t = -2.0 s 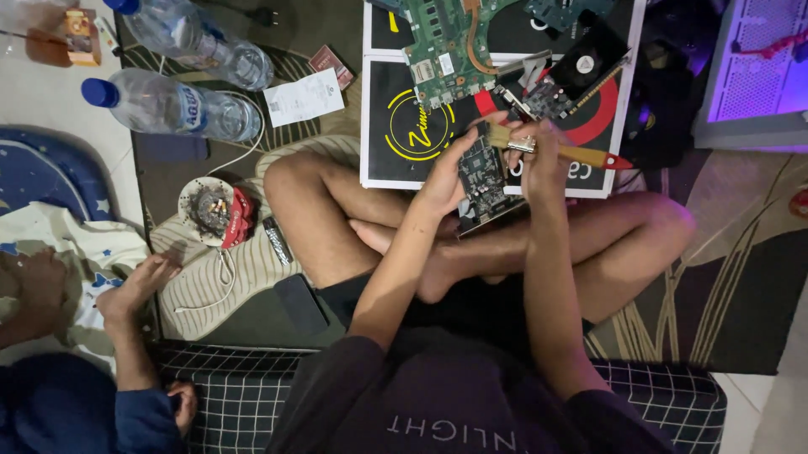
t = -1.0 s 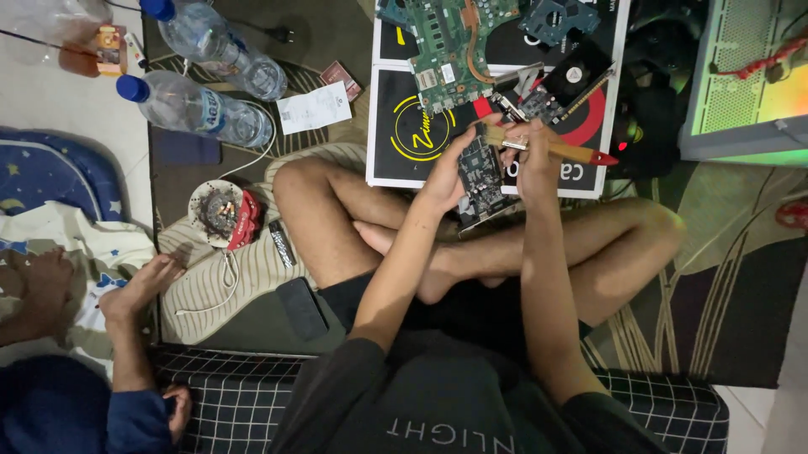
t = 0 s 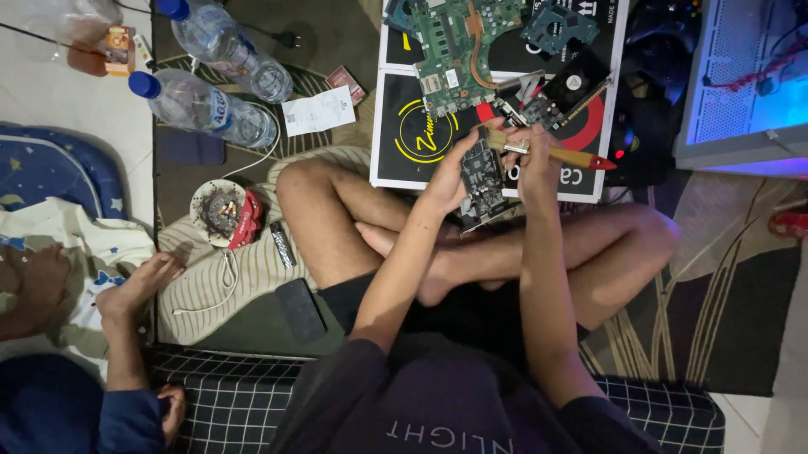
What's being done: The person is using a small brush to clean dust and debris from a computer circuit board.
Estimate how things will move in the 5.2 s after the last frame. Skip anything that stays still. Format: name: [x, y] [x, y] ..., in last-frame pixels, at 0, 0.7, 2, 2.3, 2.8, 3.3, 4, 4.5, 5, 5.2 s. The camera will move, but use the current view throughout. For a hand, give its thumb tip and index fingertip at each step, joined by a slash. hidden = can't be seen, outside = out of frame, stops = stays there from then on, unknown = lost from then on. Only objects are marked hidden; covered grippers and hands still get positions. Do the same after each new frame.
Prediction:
right hand: [542, 126]/[511, 138] [542, 129]/[512, 139] [549, 125]/[515, 138] [548, 124]/[516, 139] [549, 121]/[517, 135] [539, 124]/[512, 131] [527, 125]/[497, 147] [525, 130]/[499, 136] [527, 124]/[498, 142] [528, 127]/[500, 148]

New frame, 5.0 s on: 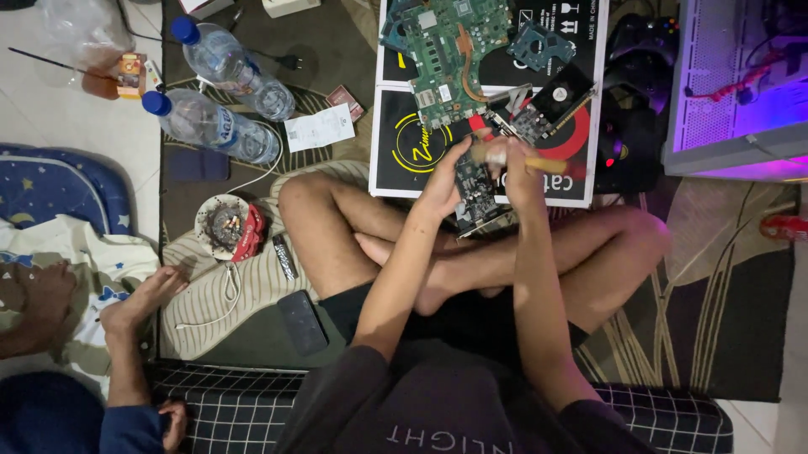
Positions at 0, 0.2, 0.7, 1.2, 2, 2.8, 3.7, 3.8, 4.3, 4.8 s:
right hand: [510, 137]/[484, 155] [512, 140]/[487, 160] [509, 137]/[482, 151] [506, 144]/[487, 150] [501, 146]/[482, 154] [505, 149]/[485, 174] [504, 144]/[480, 165] [507, 149]/[486, 177] stops

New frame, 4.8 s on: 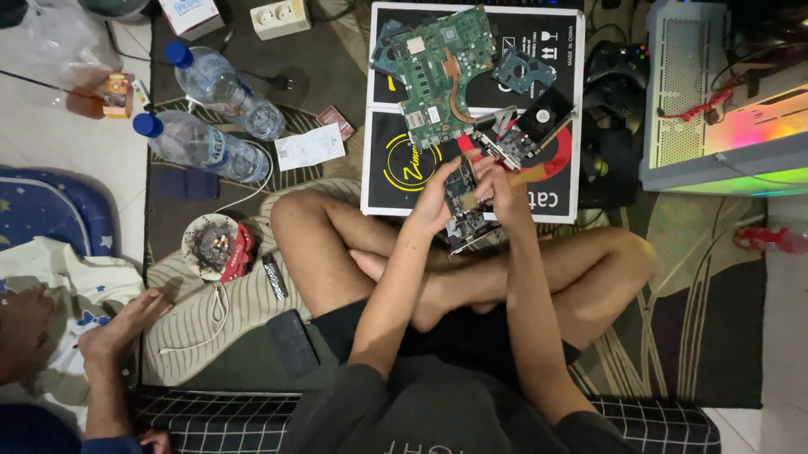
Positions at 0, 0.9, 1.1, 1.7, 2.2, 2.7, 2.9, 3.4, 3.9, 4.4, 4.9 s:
right hand: [492, 165]/[472, 190] [491, 166]/[477, 176] [491, 163]/[478, 171] [496, 163]/[475, 189] [486, 173]/[473, 193] [484, 170]/[470, 188] [486, 169]/[471, 176] [494, 161]/[479, 173] [485, 169]/[472, 177] [486, 170]/[473, 187] [491, 166]/[478, 188]

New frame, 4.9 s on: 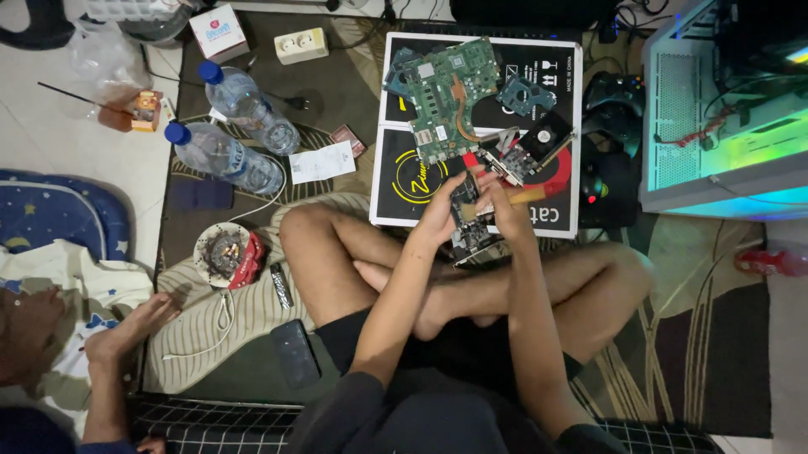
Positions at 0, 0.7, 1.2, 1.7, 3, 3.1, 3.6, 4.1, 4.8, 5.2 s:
right hand: [491, 181]/[478, 202] [495, 175]/[475, 187] [496, 176]/[476, 195] [495, 180]/[476, 201] [493, 175]/[472, 183] [495, 180]/[477, 198] [497, 178]/[474, 201] [495, 178]/[472, 179] [489, 182]/[471, 203] [488, 182]/[469, 192]

